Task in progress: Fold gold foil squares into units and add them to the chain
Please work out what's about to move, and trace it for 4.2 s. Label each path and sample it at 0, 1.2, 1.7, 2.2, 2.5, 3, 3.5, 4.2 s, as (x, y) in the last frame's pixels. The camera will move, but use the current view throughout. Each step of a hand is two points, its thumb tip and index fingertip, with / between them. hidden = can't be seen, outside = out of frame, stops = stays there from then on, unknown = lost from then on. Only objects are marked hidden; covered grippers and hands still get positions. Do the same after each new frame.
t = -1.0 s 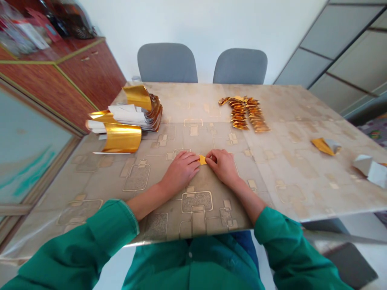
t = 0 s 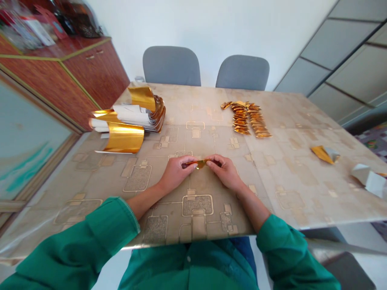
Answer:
left hand: (198, 165)/(200, 163) (202, 165)/(202, 167) (202, 166)/(202, 166) (198, 166)/(197, 167) (198, 167)/(197, 167) (194, 170)/(195, 167) (200, 170)/(199, 169) (190, 172)/(194, 170)
right hand: (206, 162)/(203, 162) (205, 162)/(203, 166) (209, 158)/(207, 163) (208, 164)/(209, 169) (204, 166)/(204, 168) (211, 169)/(207, 167) (205, 163)/(206, 167) (207, 162)/(208, 166)

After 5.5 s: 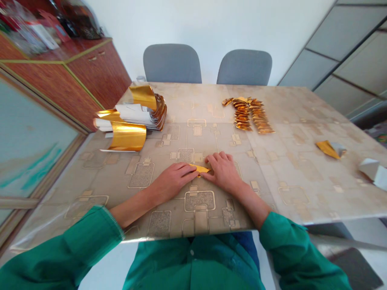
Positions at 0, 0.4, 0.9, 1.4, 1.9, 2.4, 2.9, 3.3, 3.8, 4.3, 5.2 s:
small folded gold foil unit: (200, 169) (200, 173) (199, 171) (203, 162) (205, 153) (200, 155) (199, 154) (199, 153) (199, 157) (200, 157) (203, 158)
left hand: (190, 178)/(200, 174) (192, 174)/(198, 176) (195, 167)/(194, 163) (200, 162)/(197, 161) (198, 150)/(195, 148) (201, 154)/(197, 155) (200, 156)/(202, 149) (200, 156)/(203, 149) (197, 157)/(199, 151) (199, 157)/(202, 153) (201, 161)/(204, 153)
right hand: (199, 172)/(207, 164) (201, 171)/(208, 166) (208, 170)/(212, 166) (206, 165)/(205, 166) (212, 155)/(209, 156) (199, 163)/(199, 157) (202, 159)/(201, 155) (206, 157)/(201, 154) (206, 159)/(197, 154) (207, 159)/(203, 157) (208, 158)/(206, 157)

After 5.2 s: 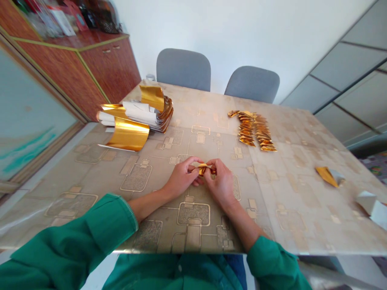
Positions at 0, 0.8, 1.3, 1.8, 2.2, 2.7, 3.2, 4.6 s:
small folded gold foil unit: (203, 168) (202, 168) (203, 167) (202, 167) (203, 164) (258, 150) (269, 153) (268, 148)
left hand: (201, 171)/(204, 163) (199, 167)/(205, 162) (202, 169)/(206, 160) (199, 170)/(204, 160) (203, 169)/(204, 155) (204, 174)/(207, 164) (204, 174)/(209, 171) (202, 175)/(208, 174)
right hand: (209, 169)/(206, 167) (208, 168)/(206, 167) (209, 167)/(207, 164) (209, 169)/(208, 165) (213, 167)/(211, 166) (264, 152)/(263, 153) (277, 153)/(276, 154) (255, 153)/(253, 147)

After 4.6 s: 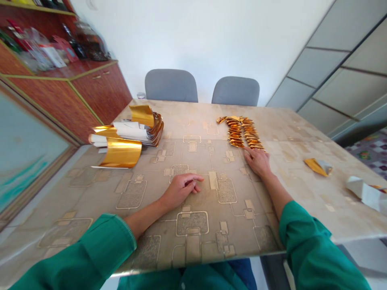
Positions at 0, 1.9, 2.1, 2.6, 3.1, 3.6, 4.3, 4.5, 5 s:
gold foil square with white back: (142, 114) (131, 104) (126, 102) (196, 197) (199, 177) (205, 192) (204, 184) stops
left hand: (197, 182)/(203, 181) (125, 110)/(117, 112) (124, 96)/(112, 93) (190, 192)/(196, 194) (192, 188)/(199, 184) (191, 197)/(199, 188) (193, 196)/(194, 189) (197, 200)/(201, 186) (204, 216)/(206, 187)
right hand: (246, 154)/(244, 149) (234, 161)/(228, 160) (231, 161)/(226, 158) (225, 166)/(219, 163) (214, 190)/(204, 183) (215, 198)/(208, 191) (209, 182)/(217, 186) (209, 181)/(217, 185) (210, 176)/(216, 182)

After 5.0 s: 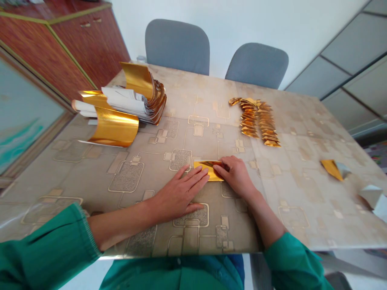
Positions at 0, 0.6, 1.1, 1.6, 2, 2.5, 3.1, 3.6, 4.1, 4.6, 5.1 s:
left hand: (204, 207)/(210, 178) (204, 208)/(210, 177) (204, 208)/(211, 181) (203, 206)/(210, 181) (203, 205)/(211, 180) (195, 201)/(207, 183) (198, 182)/(193, 184) (203, 181)/(201, 181) (199, 177)/(198, 181) (196, 171)/(198, 168) (197, 171)/(197, 166)
right hand: (215, 166)/(221, 173) (216, 165)/(218, 169) (217, 164)/(219, 168) (222, 162)/(221, 157) (215, 174)/(218, 171) (221, 174)/(222, 171) (222, 175)/(221, 171) (222, 174)/(217, 175) (212, 182)/(212, 181) (214, 172)/(214, 176) (212, 169)/(213, 170)

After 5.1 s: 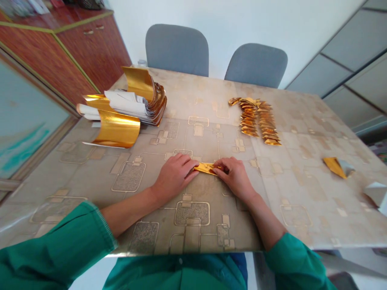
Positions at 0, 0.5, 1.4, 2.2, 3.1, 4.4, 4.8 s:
left hand: (197, 170)/(198, 165) (207, 199)/(210, 174) (206, 200)/(208, 174) (206, 198)/(209, 175) (198, 188)/(201, 175) (199, 183)/(204, 176) (198, 177)/(201, 175)
right hand: (213, 168)/(213, 169) (213, 167)/(214, 168) (213, 164)/(216, 167) (212, 181)/(210, 174) (208, 183)/(206, 174) (215, 171)/(217, 166) (219, 169)/(220, 164)

